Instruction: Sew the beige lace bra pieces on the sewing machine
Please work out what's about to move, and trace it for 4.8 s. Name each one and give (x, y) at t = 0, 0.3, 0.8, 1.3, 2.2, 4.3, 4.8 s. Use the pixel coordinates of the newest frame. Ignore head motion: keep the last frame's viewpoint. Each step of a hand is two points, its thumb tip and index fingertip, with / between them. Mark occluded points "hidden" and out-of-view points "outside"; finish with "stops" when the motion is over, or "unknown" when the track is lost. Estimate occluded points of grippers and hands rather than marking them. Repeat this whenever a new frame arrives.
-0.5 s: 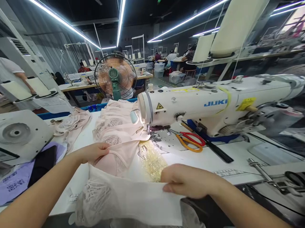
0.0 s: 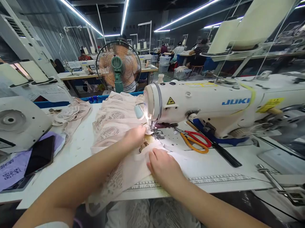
beige lace bra piece: (122, 166) (125, 165) (123, 165) (125, 162) (126, 155) (123, 132) (123, 139)
left hand: (142, 135)/(142, 135) (144, 126)/(142, 129) (148, 149)/(151, 143) (150, 145)/(151, 140) (151, 145)/(150, 146) (119, 147)/(121, 139) outside/(173, 210)
right hand: (152, 160)/(151, 157) (147, 158)/(144, 149) (154, 160)/(148, 151) (157, 160)/(152, 150) (157, 158)/(152, 147) unknown

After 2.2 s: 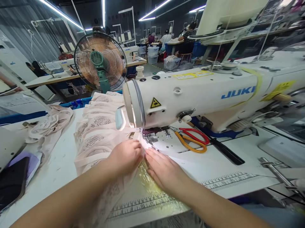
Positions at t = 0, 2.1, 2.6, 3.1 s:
beige lace bra piece: (112, 172) (109, 142) (106, 154) (106, 154)
left hand: (142, 154)/(142, 153) (106, 161)/(109, 149) outside outside/(138, 213)

